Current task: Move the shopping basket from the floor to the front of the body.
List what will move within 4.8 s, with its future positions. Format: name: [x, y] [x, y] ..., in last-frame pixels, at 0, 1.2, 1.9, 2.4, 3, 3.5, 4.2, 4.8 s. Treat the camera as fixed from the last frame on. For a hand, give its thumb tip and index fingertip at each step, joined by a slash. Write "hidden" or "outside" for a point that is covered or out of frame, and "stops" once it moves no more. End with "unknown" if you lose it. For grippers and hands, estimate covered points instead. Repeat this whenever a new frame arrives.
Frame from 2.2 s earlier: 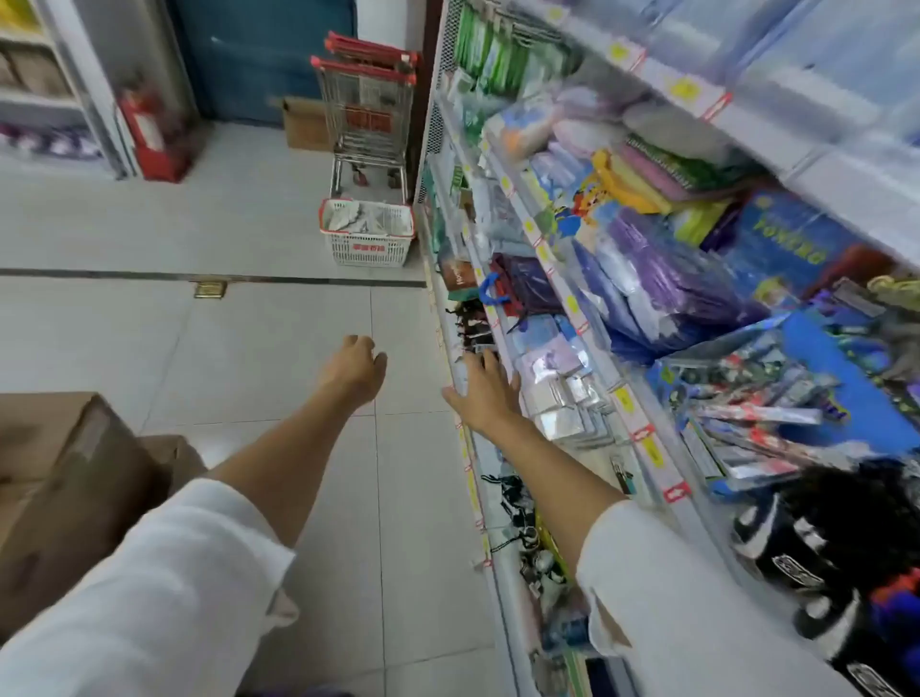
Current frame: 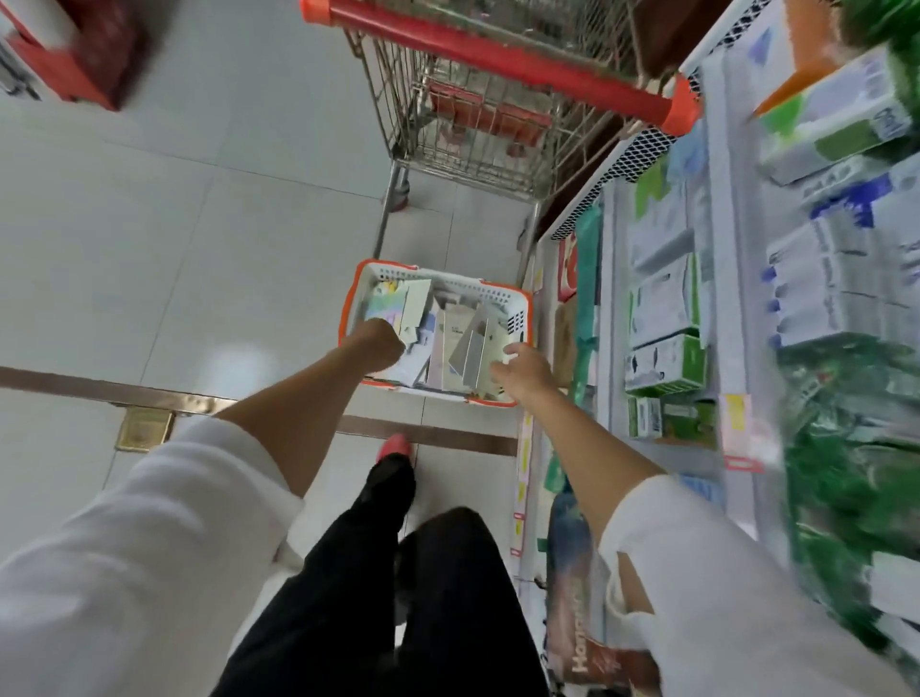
white shopping basket with orange handles: [437, 332] [438, 343] [440, 335] [438, 337] [422, 395] [395, 473] [342, 665] outside
left hand: [392, 346]/[390, 350] [369, 353]/[345, 330] [382, 314]/[377, 323] [412, 319]/[409, 325] [383, 376]/[382, 380] [347, 465]/[345, 476] [278, 682]/[282, 695] outside
right hand: [491, 364]/[502, 352] [495, 368]/[520, 355] [506, 338]/[513, 344] [478, 331]/[475, 339] [469, 381]/[471, 389] [449, 475]/[455, 483] [403, 675]/outside outside

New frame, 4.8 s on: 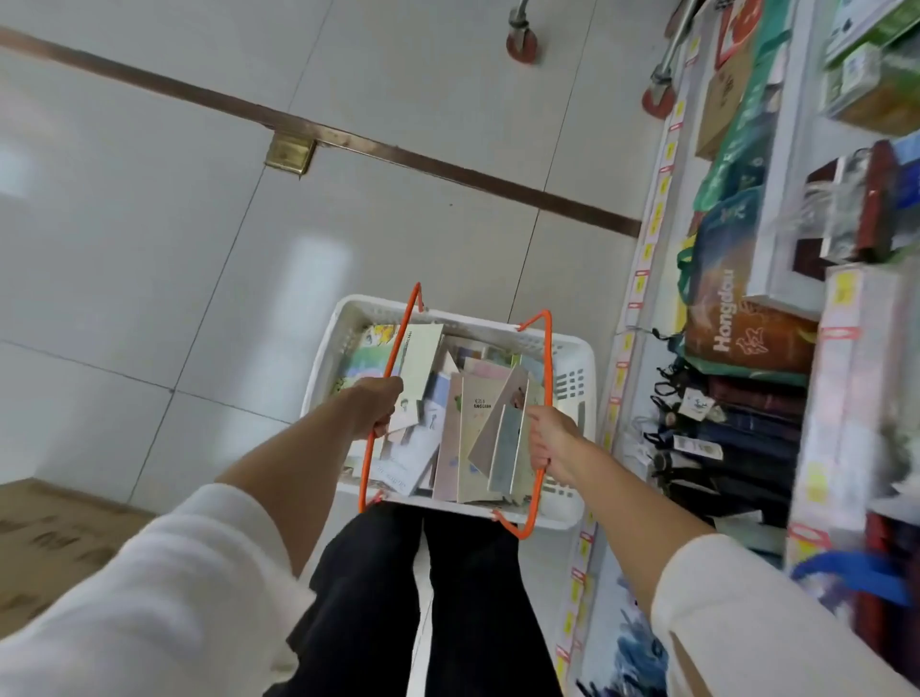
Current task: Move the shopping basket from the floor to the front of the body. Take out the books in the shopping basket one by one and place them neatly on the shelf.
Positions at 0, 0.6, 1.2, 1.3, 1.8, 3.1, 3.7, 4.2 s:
white shopping basket with orange handles: [448, 411] [445, 580] outside outside outside outside stops
cream and pale blue notebooks: [512, 448] [512, 448] [512, 448] [512, 448] [512, 448] [512, 448] [512, 448] outside
left hand: [398, 393]/[400, 403] [390, 608]/[387, 634] outside outside outside outside outside outside
right hand: [530, 414]/[540, 429] [520, 651]/[540, 683] outside outside outside outside outside outside

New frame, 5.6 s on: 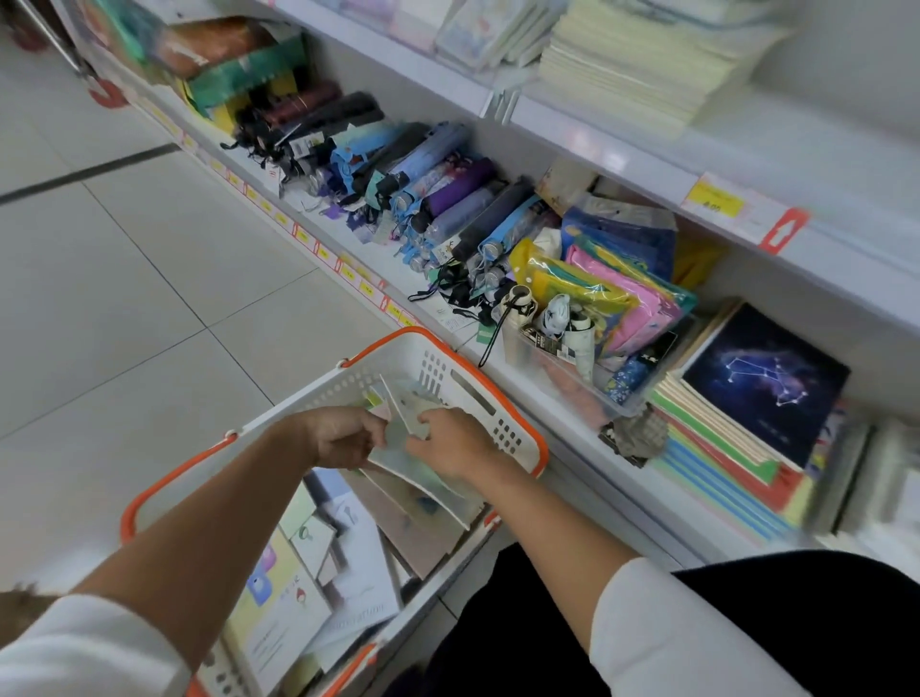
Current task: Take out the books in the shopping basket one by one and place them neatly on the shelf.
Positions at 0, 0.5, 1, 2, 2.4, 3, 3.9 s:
cream and pale blue notebooks: [414, 448] [390, 372] [625, 278] outside outside outside hidden
pale pink notebook bunch: [410, 500] [410, 500] [410, 500] hidden hidden hidden [441, 449]
left hand: [378, 451]/[407, 439] [399, 408]/[406, 393] [603, 300]/[584, 287] outside outside outside [320, 444]/[308, 451]
right hand: [408, 438]/[417, 435] [424, 407]/[417, 406] [713, 306]/[703, 290] outside outside outside [443, 444]/[440, 438]

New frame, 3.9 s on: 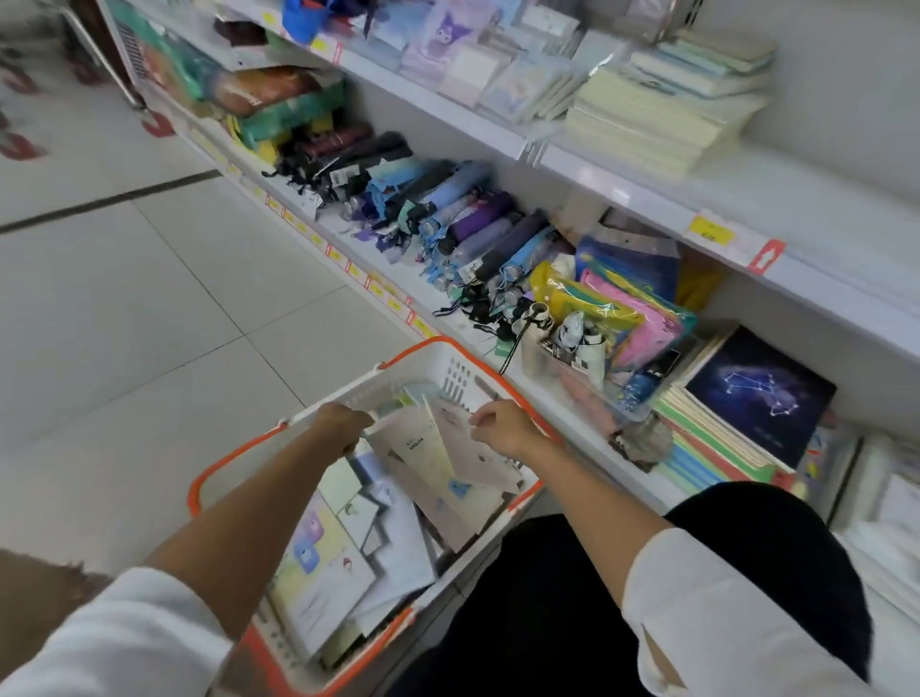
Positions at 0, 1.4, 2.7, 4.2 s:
pale pink notebook bunch: [467, 446] [433, 388] outside outside
left hand: [367, 431]/[359, 435] [380, 359]/[379, 370] outside outside
right hand: [474, 436]/[471, 431] [457, 376]/[472, 387] outside outside

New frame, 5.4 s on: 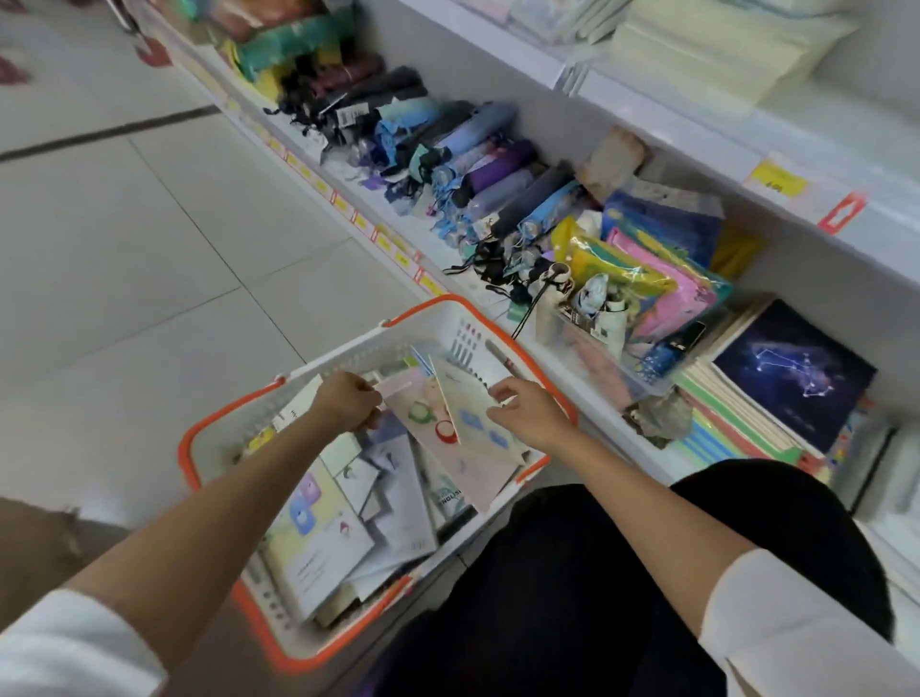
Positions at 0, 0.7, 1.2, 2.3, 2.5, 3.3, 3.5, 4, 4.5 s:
notebook bunch with blue binder-clip cover: [467, 417] [456, 412] [452, 372] outside outside outside outside outside outside
left hand: [373, 402]/[377, 412] [421, 401]/[409, 397] [410, 356]/[406, 348] outside outside outside outside outside outside
right hand: [487, 411]/[490, 397] [466, 460]/[438, 438] [483, 396]/[485, 410] outside outside outside outside outside outside

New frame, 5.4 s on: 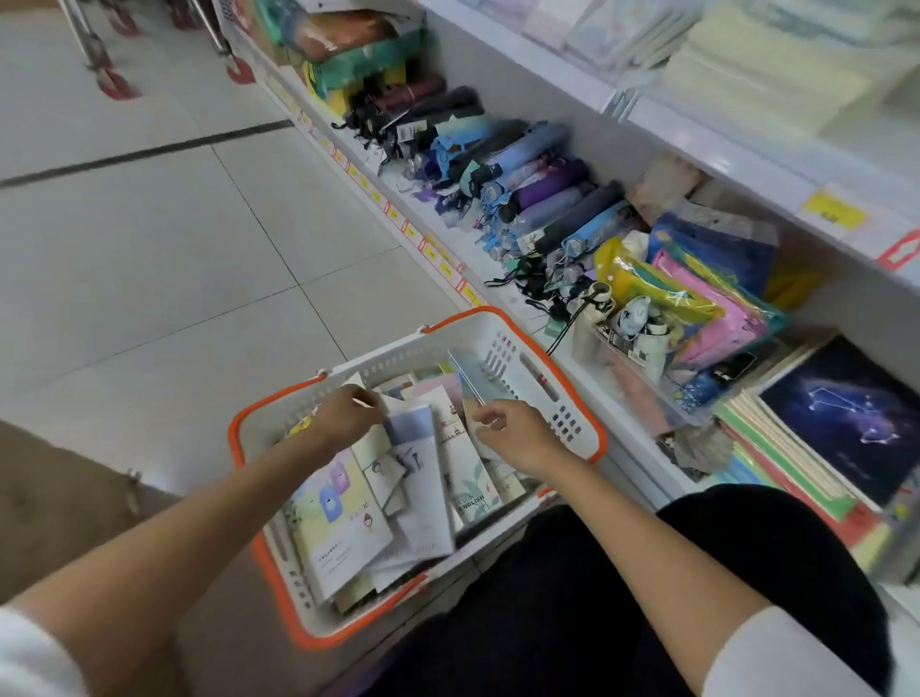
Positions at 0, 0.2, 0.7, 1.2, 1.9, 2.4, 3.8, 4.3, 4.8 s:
notebook bunch with rainbow bear cover: [335, 510] [335, 500] [370, 475] [408, 477] [390, 437] [428, 396] outside outside outside
left hand: [375, 421]/[375, 415] [336, 480]/[339, 482] [390, 459]/[339, 441] [414, 455]/[386, 426] [378, 408]/[371, 416] [406, 369]/[412, 373] outside outside outside
right hand: [477, 428]/[470, 422] [462, 448]/[452, 440] [457, 457]/[446, 449] [472, 446]/[479, 440] [461, 466]/[469, 445] [537, 369]/[537, 353] outside outside outside

